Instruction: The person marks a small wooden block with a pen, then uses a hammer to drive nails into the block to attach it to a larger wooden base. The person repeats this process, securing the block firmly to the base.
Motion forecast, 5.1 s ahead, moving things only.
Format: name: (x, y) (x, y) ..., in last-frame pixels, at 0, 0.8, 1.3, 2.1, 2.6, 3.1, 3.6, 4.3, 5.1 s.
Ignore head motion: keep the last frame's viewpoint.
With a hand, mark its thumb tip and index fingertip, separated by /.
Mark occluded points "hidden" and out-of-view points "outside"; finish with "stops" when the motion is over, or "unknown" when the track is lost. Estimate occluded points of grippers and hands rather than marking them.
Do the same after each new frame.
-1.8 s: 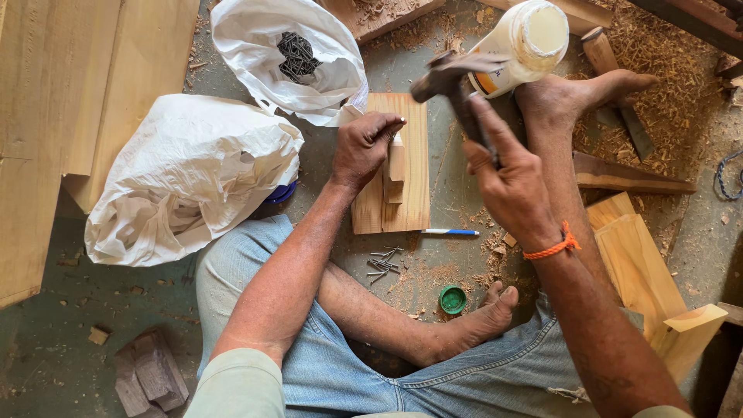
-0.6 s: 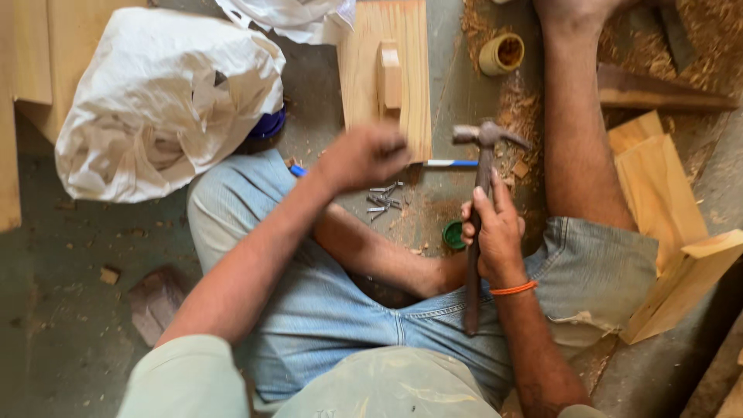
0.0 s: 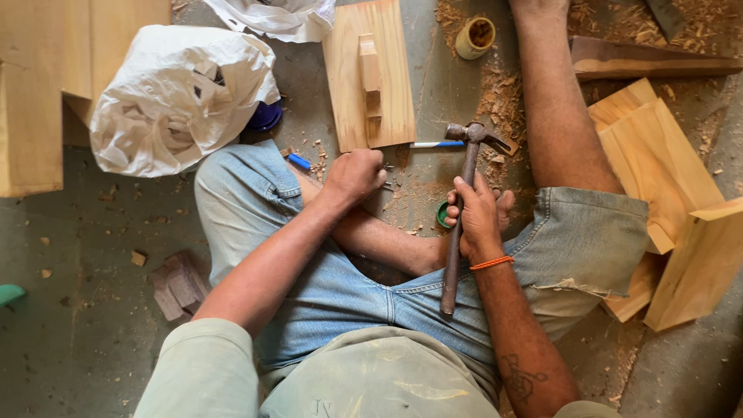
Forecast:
claw hammer with dark handle: (462, 203) (454, 85) (412, 35) (415, 43) (424, 45) (402, 65) (443, 89) (457, 109) (455, 111)
left hand: (385, 171)/(374, 168) (366, 35)/(368, 32) (368, 41)/(370, 39) (368, 49)/(369, 41) (366, 49)/(367, 39) (363, 52)/(367, 46) (383, 120)/(347, 23) (380, 114)/(352, 23) (382, 110)/(351, 22)
right hand: (459, 179)/(459, 170) (442, 95)/(469, 44) (407, 61)/(417, 8) (408, 72)/(411, 23) (414, 80)/(414, 34) (406, 85)/(404, 47) (431, 100)/(455, 55) (445, 115)/(469, 75) (443, 119)/(478, 78)

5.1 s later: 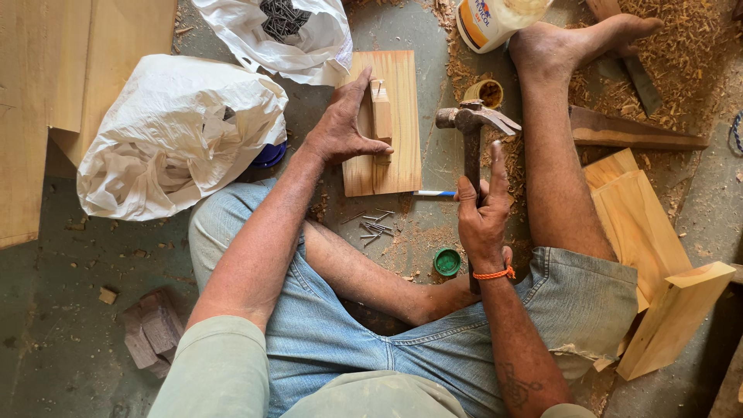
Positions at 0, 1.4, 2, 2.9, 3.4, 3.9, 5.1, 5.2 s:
claw hammer with dark handle: (472, 174) (428, 95) (464, 87) (450, 116) (483, 132) (497, 128) (481, 94) (450, 93)
right hand: (460, 180)/(497, 145) (431, 117)/(431, 67) (459, 121)/(479, 76) (439, 134)/(459, 93) (469, 146)/(495, 110) (480, 144)/(508, 111) (465, 124)/(499, 87) (441, 106)/(455, 62)

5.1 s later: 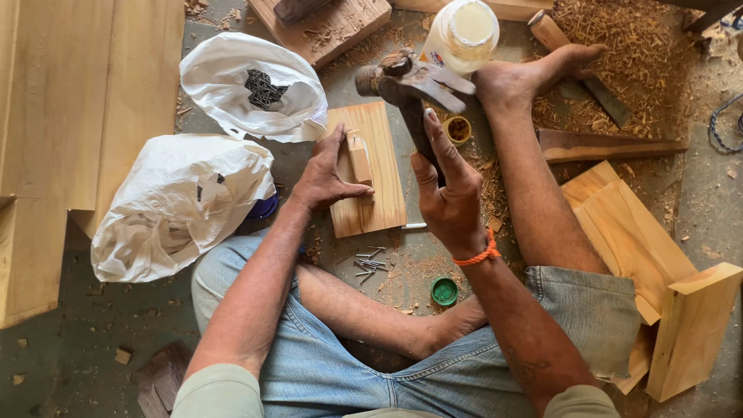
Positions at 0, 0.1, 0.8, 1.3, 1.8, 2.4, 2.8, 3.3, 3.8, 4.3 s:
claw hammer with dark handle: (423, 137) (400, 139) (382, 145) (398, 136) (413, 128) (382, 155) (385, 151) (443, 237) (439, 227) (441, 228)
left hand: (367, 196)/(338, 123) (366, 195)/(334, 122) (368, 190)/(335, 122) (369, 192)/(333, 121) (370, 193)/(341, 125) (371, 195)/(338, 126) (369, 193)/(334, 127) (355, 199)/(350, 190) (349, 244)/(348, 246) (343, 226)/(338, 230)
right hand: (417, 163)/(434, 129) (397, 150)/(398, 114) (384, 164)/(384, 125) (398, 160)/(405, 121) (408, 158)/(417, 128) (391, 169)/(385, 141) (389, 172)/(386, 136) (430, 222)/(448, 194) (427, 215)/(455, 192) (427, 216)/(455, 192)

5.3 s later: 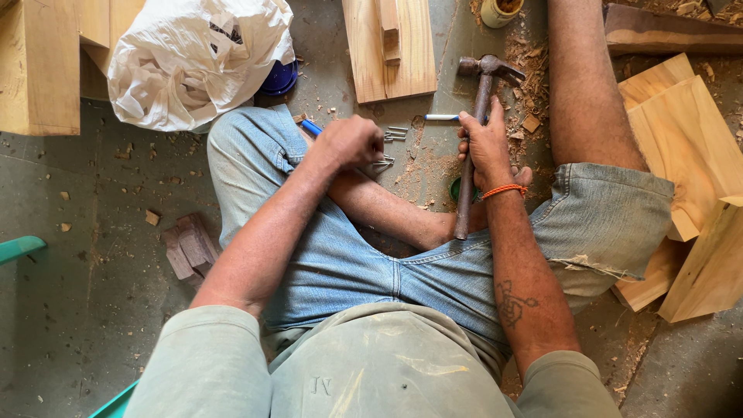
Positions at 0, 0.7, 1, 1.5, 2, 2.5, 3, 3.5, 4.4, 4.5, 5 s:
claw hammer with dark handle: (475, 137) (477, 139) (474, 108) (453, 85) (459, 83) (434, 94) (482, 124) (458, 97) (436, 95) (434, 91) (489, 94)
small steel nail: (381, 149) (383, 55) (394, 35) (396, 41) stops
left hand: (378, 158)/(374, 154) (381, 68)/(383, 56) (394, 42)/(398, 38) (394, 51)/(401, 41) (389, 58)/(402, 43) (389, 55)/(402, 45) (398, 10)/outside (399, 12)/outside stops
right hand: (462, 116)/(491, 96) (477, 114)/(477, 108) (460, 122)/(483, 83) (443, 109)/(470, 60) (444, 110)/(462, 62) (437, 123)/(442, 79) (460, 128)/(477, 87) (450, 119)/(457, 91) (443, 124)/(447, 83) (436, 116)/(442, 74) (477, 126)/(505, 96)

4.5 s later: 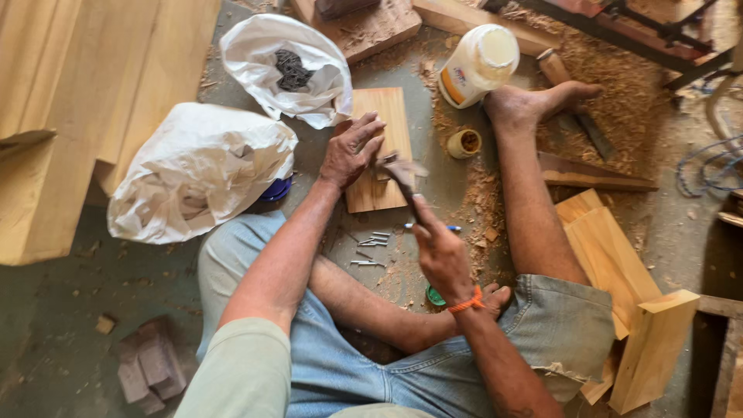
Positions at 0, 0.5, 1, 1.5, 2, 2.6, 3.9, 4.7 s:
claw hammer with dark handle: (414, 206) (467, 220) (455, 206) (491, 209) (508, 225) (412, 202) (413, 207) (435, 221)
right hand: (416, 225)/(422, 194) (460, 245)/(480, 223) (445, 240)/(461, 211) (469, 235)/(498, 205) (484, 246)/(515, 209) (423, 225)/(425, 195) (423, 229)/(424, 197) (433, 231)/(437, 204)

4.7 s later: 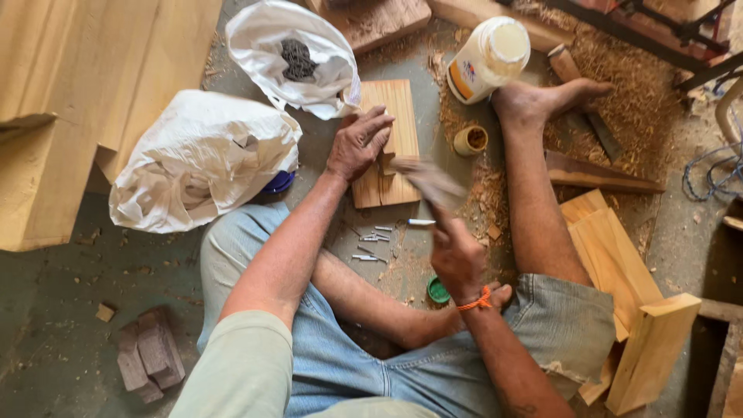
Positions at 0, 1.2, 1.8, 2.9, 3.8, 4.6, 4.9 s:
claw hammer with dark handle: (441, 215) (418, 114) (438, 96) (481, 265) stops
left hand: (387, 130)/(388, 114) (392, 147)/(370, 117) (393, 147)/(372, 119) (379, 144)/(358, 118) (379, 136)/(353, 111) stops
right hand: (439, 225)/(444, 197) (417, 134)/(424, 94) (429, 145)/(448, 107) (398, 131)/(393, 117) (410, 126)/(385, 101) (407, 123)/(380, 118) (409, 122)/(377, 118)

